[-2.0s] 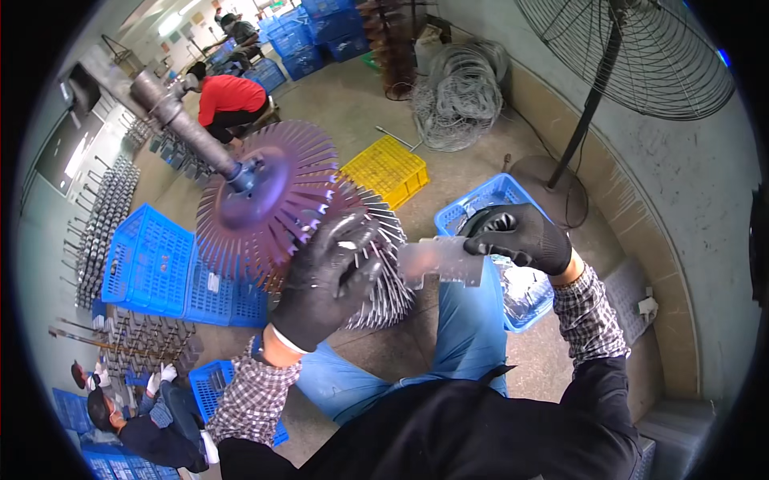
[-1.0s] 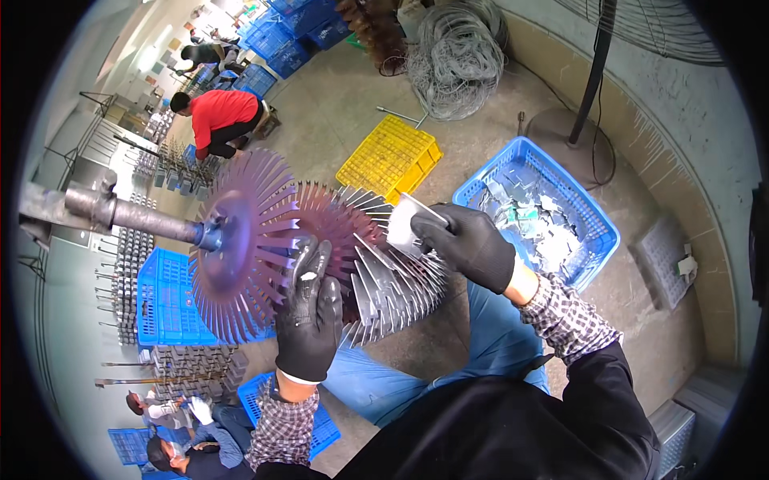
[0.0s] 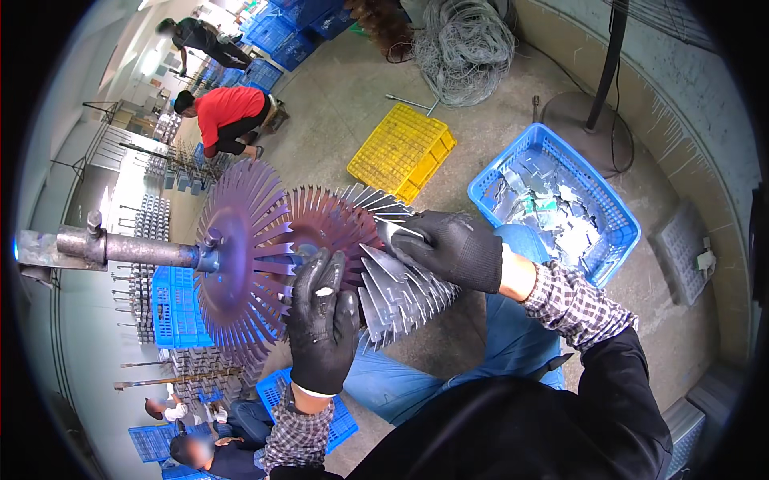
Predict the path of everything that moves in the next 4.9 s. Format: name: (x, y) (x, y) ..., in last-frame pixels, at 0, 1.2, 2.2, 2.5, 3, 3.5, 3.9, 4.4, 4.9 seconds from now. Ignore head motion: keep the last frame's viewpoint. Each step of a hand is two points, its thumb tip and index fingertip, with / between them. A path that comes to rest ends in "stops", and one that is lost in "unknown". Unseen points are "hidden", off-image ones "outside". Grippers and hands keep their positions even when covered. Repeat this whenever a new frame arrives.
purple multi-tier pronged rack: (310, 254) (308, 274) (308, 287) (315, 293) (332, 276) (343, 264) (341, 269) (303, 294) (303, 294)
flat silver metal plate: (399, 235) (394, 239) (405, 258) (418, 277) hidden hidden hidden hidden hidden
flat silver metal plate: hidden hidden hidden hidden hidden (563, 230) (577, 210) (416, 299) (440, 375)
left hand: (347, 297)/(344, 258) (374, 271)/(371, 243) (369, 309)/(366, 277) (378, 325)/(381, 291) (325, 309)/(330, 273) (326, 311)/(328, 271) (327, 312)/(330, 272) (365, 330)/(365, 301) (414, 371)/(405, 342)
right hand: (409, 246)/(413, 237) (410, 251)/(408, 237) (420, 277)/(402, 259) (427, 292)/(411, 269) (533, 160)/(521, 149) (569, 236)/(576, 224) (594, 213)/(588, 214) (471, 299)/(456, 273) (458, 376)/(444, 354)

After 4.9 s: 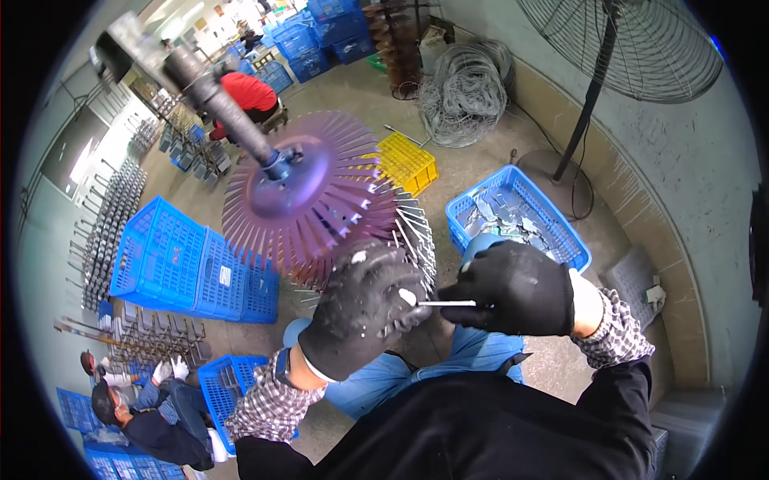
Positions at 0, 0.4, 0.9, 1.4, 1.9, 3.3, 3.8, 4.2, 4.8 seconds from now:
purple multi-tier pronged rack: (330, 216) (356, 211) (348, 215) (350, 212) (334, 220) (347, 236) (339, 232) (352, 210) (355, 214)
flat silver metal plate: (445, 305) (455, 216) (421, 224) (419, 228) (419, 226) (425, 220) (425, 214) hidden hidden
left hand: (421, 302)/(419, 270) (374, 268)/(377, 231) (361, 259)/(369, 227) (365, 257)/(374, 226) (378, 240)/(382, 210) (405, 242)/(408, 211) (398, 237)/(400, 222) (380, 231)/(384, 204) (372, 283)/(383, 248)
right hand: (459, 308)/(449, 286) (459, 233)/(461, 231) (424, 236)/(427, 236) (422, 239)/(428, 240) (421, 242)/(421, 232) (438, 236)/(423, 219) (434, 233)/(416, 211) (547, 168)/(545, 119) (609, 215)/(602, 156)

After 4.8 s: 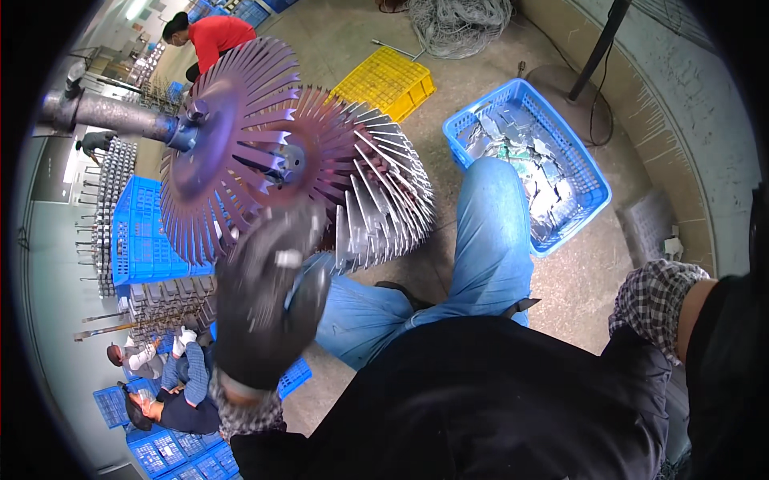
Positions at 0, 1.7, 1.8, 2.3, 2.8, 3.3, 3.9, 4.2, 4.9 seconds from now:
flat silver metal plate: hidden hidden hidden (526, 188) (546, 176) (456, 246) (394, 137) (387, 139) (384, 141)
left hand: (311, 265)/(315, 220) (209, 426)/(217, 393) (206, 403)/(220, 369) (374, 327)/(390, 312) (409, 303)/(421, 277) (414, 271)/(416, 258) (309, 205)/(306, 153) (311, 196)/(310, 147) (320, 183)/(320, 138)
right hand: (671, 202)/(666, 86) (702, 126)/(693, 81) (664, 132)/(660, 106) (529, 196)/(538, 187) (563, 176)/(561, 185) (479, 275)/(473, 265) (405, 143)/(406, 144) (397, 150)/(398, 149) (390, 160)/(388, 145)

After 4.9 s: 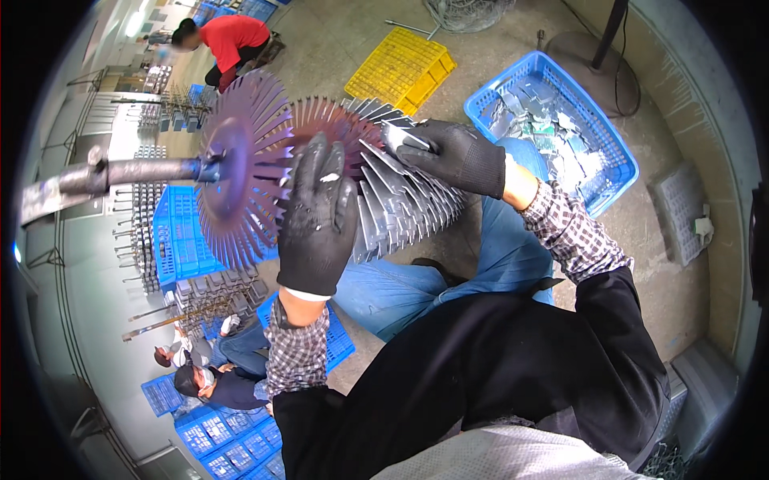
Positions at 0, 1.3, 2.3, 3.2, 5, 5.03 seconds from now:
purple multi-tier pronged rack: (315, 174) (322, 175) (333, 165) (318, 176) (339, 177) (340, 174)
flat silver metal plate: hidden hidden hidden (529, 88) (400, 136) (402, 133)
left hand: (346, 188)/(341, 148) (355, 167)/(364, 142) (348, 183)/(367, 146) (344, 197)/(363, 165) (373, 173)/(381, 136) (372, 176)/(381, 140)
right hand: (411, 158)/(409, 142) (407, 153)/(387, 138) (501, 110)/(497, 92) (524, 116)/(527, 100) (424, 148)/(416, 115) (427, 147)/(423, 116)

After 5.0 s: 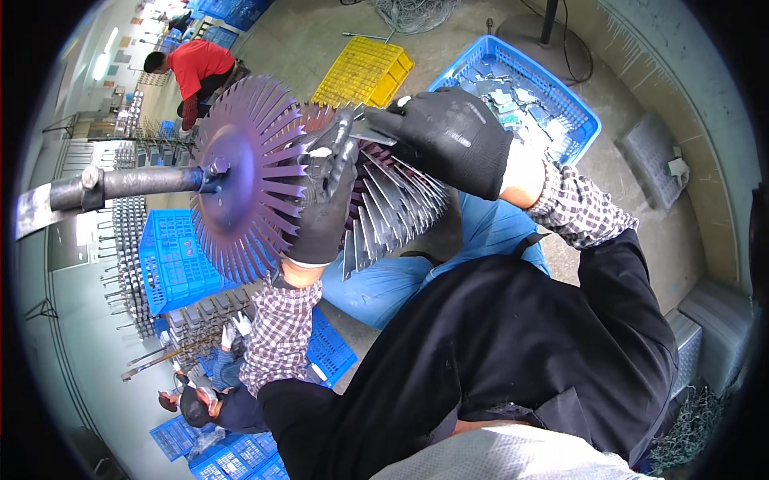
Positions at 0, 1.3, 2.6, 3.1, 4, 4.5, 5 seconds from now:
purple multi-tier pronged rack: (315, 182) (315, 179) (313, 184) (311, 189) (296, 202) (302, 197) (304, 203)
flat silver metal plate: (374, 131) (394, 146) (392, 147) (386, 160) hidden hidden hidden
flat silver metal plate: hidden hidden hidden hidden (478, 91) (483, 74) (400, 133)
left hand: (348, 179)/(354, 141) (343, 183)/(349, 143) (339, 196)/(343, 159) (334, 207)/(332, 170) (320, 223)/(328, 187) (328, 213)/(337, 176) (325, 215)/(333, 181)
right hand: (401, 142)/(393, 111) (402, 161)/(396, 144) (400, 164)/(378, 141) (399, 180)/(372, 151) (482, 98)/(481, 80) (496, 68)/(488, 74) (414, 143)/(409, 133)

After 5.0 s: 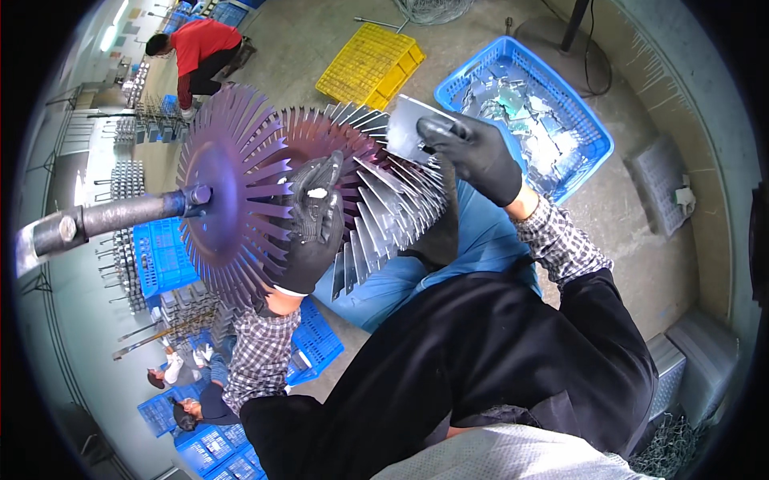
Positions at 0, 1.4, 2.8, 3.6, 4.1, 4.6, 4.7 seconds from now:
purple multi-tier pronged rack: (306, 192) (305, 186) (304, 185) (320, 175) (324, 149) (321, 137) (319, 137)
flat silver metal plate: (417, 128) (401, 150) (382, 147) (400, 120) (394, 122) (383, 127) (381, 129)
left hand: (328, 208)/(340, 173) (341, 196)/(349, 154) (355, 183)/(362, 146) (298, 200)/(319, 174) (288, 176)/(301, 143) (290, 171)/(303, 145) (284, 170)/(296, 144)
right hand: (432, 142)/(427, 130) (407, 163)/(403, 149) (395, 164)/(381, 146) (429, 143)/(406, 127) (415, 148)/(402, 133) (402, 154)/(399, 142) (399, 154)/(399, 142)

